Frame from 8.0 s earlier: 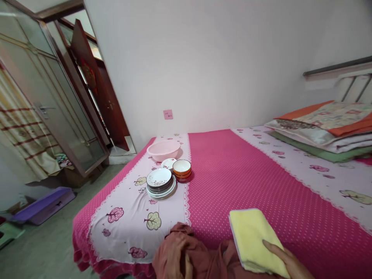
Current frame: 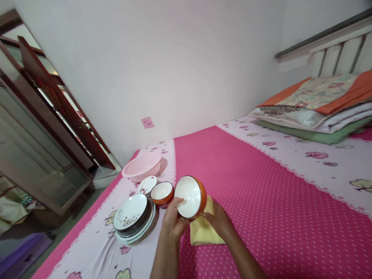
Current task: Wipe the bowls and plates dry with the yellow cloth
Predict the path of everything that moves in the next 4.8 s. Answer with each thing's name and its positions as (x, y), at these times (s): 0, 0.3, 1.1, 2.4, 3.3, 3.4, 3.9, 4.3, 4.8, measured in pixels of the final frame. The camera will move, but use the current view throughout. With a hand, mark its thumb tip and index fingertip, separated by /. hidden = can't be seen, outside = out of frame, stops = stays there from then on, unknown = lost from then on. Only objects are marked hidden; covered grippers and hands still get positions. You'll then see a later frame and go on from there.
yellow cloth: (205, 229) (208, 236) (222, 209) (203, 210) (193, 205) (199, 199) (191, 209) (200, 204) (199, 202)
orange bowl with white inside: (190, 198) (193, 204) (178, 198) (185, 201) (178, 198) (181, 195) (179, 199) (183, 199) (183, 197)
left hand: (185, 199)/(187, 191) (186, 198)/(188, 194) (166, 200)/(172, 192) (185, 205)/(184, 190) (175, 201)/(180, 192) (183, 204)/(178, 190) (176, 200)/(184, 197) (184, 206)/(182, 191) (180, 202)/(185, 193)
right hand: (203, 212)/(205, 202) (202, 213)/(203, 204) (218, 201)/(228, 195) (190, 198)/(190, 195) (180, 214)/(184, 205) (185, 207)/(187, 203) (181, 223)/(181, 203) (192, 206)/(189, 194) (186, 213)/(187, 204)

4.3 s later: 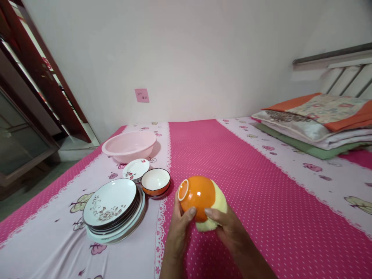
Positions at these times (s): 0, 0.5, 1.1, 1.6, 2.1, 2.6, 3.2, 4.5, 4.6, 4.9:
yellow cloth: (217, 206) (211, 201) (199, 206) (192, 210) (199, 208) (213, 209) (191, 201) (217, 213) (214, 216) (212, 210)
orange bowl with white inside: (197, 198) (195, 194) (189, 196) (185, 199) (187, 199) (192, 205) (179, 210) (197, 219) stops
left hand: (194, 205)/(185, 183) (186, 198)/(188, 186) (179, 193)/(187, 187) (174, 193)/(183, 186) (175, 195)/(182, 187) (175, 195)/(185, 190) (171, 197)/(173, 205) (177, 193)/(183, 209) (183, 195)/(183, 215) (182, 195)/(178, 216)
right hand: (208, 208)/(199, 190) (194, 214)/(192, 201) (189, 217)/(189, 200) (186, 222)/(181, 211) (185, 222)/(186, 204) (204, 217)/(197, 193) (188, 224)/(191, 191) (209, 195)/(200, 195) (205, 197)/(198, 198) (206, 196)/(198, 193)

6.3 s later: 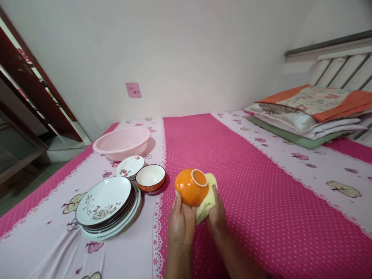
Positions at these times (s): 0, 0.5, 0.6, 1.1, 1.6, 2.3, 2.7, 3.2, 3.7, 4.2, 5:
yellow cloth: (207, 198) (209, 188) (211, 186) (201, 187) (207, 193) (207, 186) (196, 192) (191, 187) (208, 225) (214, 195) (225, 184)
orange bowl with white inside: (191, 187) (186, 186) (185, 189) (184, 191) (187, 192) (195, 204) (183, 202) (181, 200) (195, 191) (196, 195) (187, 195)
left hand: (178, 188)/(185, 178) (171, 189)/(177, 178) (171, 190)/(176, 179) (170, 188)/(175, 182) (173, 190)/(178, 186) (184, 193)/(191, 191) (169, 194)/(177, 183) (170, 191)/(172, 184) (206, 200)/(209, 214) (208, 206)/(210, 218) (178, 195)/(175, 189)
right hand: (214, 186)/(206, 180) (214, 182)/(209, 186) (218, 181)/(213, 185) (207, 188)/(198, 182) (210, 186)/(203, 184) (205, 184)/(200, 178) (192, 199)/(194, 179) (195, 200)/(188, 181) (209, 183)/(198, 202) (205, 186)/(207, 185) (231, 176)/(230, 170)

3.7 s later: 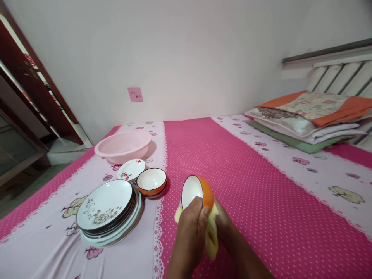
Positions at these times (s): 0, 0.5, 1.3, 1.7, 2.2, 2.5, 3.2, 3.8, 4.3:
yellow cloth: (210, 231) (215, 200) (227, 188) (197, 200) (209, 227) (205, 223) (227, 195) (214, 211) (213, 209)
orange bowl with white inside: (197, 195) (198, 200) (188, 200) (187, 198) (197, 201) (196, 198) (177, 200) (179, 200) (210, 189)
left hand: (208, 205)/(211, 219) (209, 211)/(212, 224) (179, 199)/(177, 193) (190, 203)/(180, 187) (197, 207)/(192, 187) (196, 196)/(187, 186) (160, 193)/(165, 185) (160, 192)/(167, 185) (175, 189)/(187, 184)
right hand: (210, 188)/(200, 207) (207, 191)/(209, 189) (232, 180)/(231, 175) (192, 202)/(186, 192) (189, 207)/(186, 198) (200, 196)/(192, 192) (228, 180)/(224, 179) (205, 195)/(197, 200) (218, 184)/(212, 180)

